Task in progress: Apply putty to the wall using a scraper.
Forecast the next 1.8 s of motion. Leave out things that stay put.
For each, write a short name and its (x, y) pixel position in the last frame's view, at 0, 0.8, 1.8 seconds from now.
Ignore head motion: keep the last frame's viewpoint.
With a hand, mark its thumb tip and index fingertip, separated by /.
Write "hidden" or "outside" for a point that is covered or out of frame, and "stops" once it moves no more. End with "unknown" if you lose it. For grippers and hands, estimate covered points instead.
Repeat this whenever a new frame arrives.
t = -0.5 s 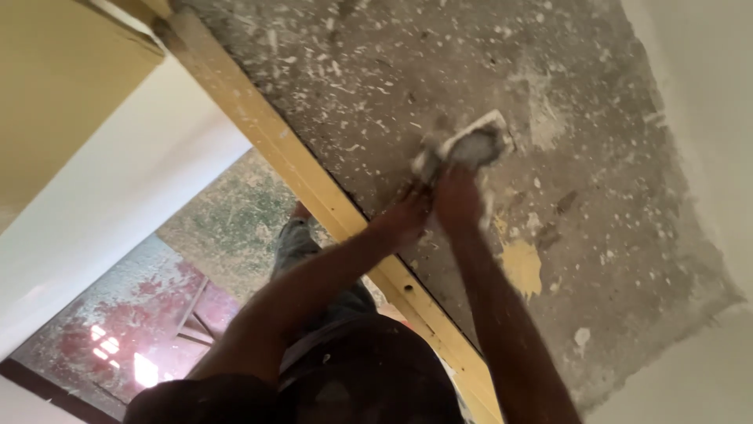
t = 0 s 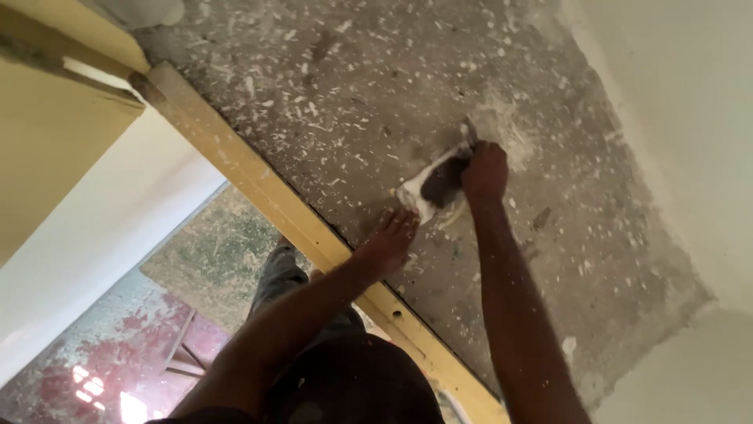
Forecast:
putty-edged metal scraper: (438, 184) (453, 207) (440, 186)
dark flat steel scraper: (471, 135) (478, 236) outside
left hand: (408, 255)/(416, 217) (408, 254)/(421, 223) (408, 175)/(425, 150)
right hand: (468, 165)/(472, 155) (476, 266)/(483, 251) outside

